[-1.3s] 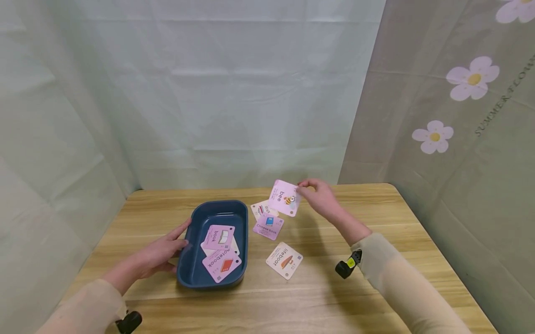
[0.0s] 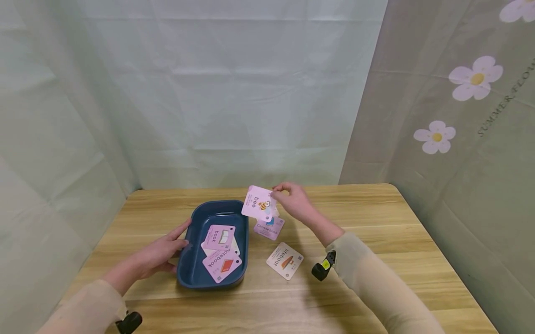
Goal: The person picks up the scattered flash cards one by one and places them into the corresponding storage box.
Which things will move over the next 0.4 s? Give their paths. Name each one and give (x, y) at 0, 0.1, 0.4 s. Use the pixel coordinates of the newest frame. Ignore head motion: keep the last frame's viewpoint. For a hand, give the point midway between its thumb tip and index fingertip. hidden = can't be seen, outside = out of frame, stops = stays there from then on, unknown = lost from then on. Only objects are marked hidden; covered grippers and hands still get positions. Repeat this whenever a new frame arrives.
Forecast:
right hand: (263, 194) (260, 195) (252, 197)

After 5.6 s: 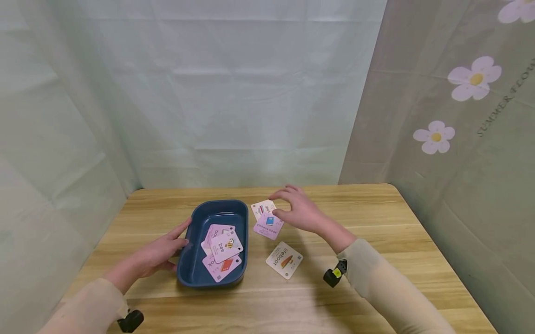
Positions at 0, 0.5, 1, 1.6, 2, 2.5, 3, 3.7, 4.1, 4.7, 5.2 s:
right hand: (262, 206) (268, 209) (272, 221) (275, 232) (276, 242) (278, 249) (280, 252) (280, 253) (281, 255) (281, 248) (283, 245)

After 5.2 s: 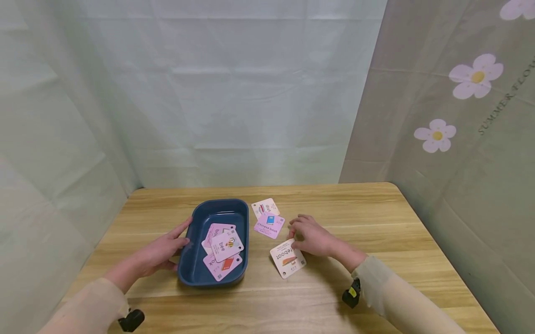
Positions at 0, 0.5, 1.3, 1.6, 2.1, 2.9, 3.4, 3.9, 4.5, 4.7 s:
cream lifeboat flash card: (288, 259) (288, 258) (287, 254) (287, 253) (288, 249) (289, 243) (289, 235) (288, 230) (285, 223) (282, 221)

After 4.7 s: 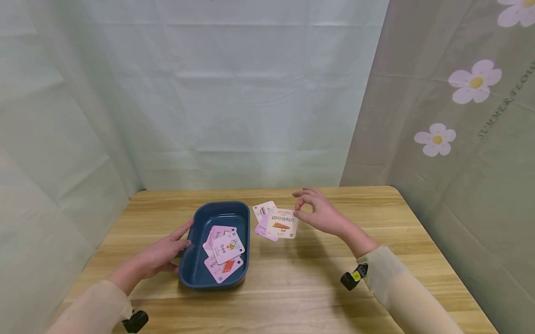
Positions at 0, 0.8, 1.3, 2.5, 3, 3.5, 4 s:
cream lifeboat flash card: (283, 224) (276, 220) (271, 218) (256, 213) (252, 213) (242, 214) (229, 218)
right hand: (287, 213) (282, 211) (277, 208) (262, 205) (257, 205) (246, 204) (233, 208)

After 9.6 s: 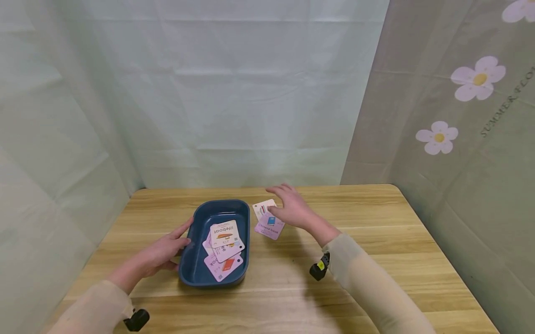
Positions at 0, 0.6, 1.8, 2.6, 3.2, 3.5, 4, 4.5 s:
right hand: (257, 198) (264, 203) (271, 214) (270, 225) (269, 228) stops

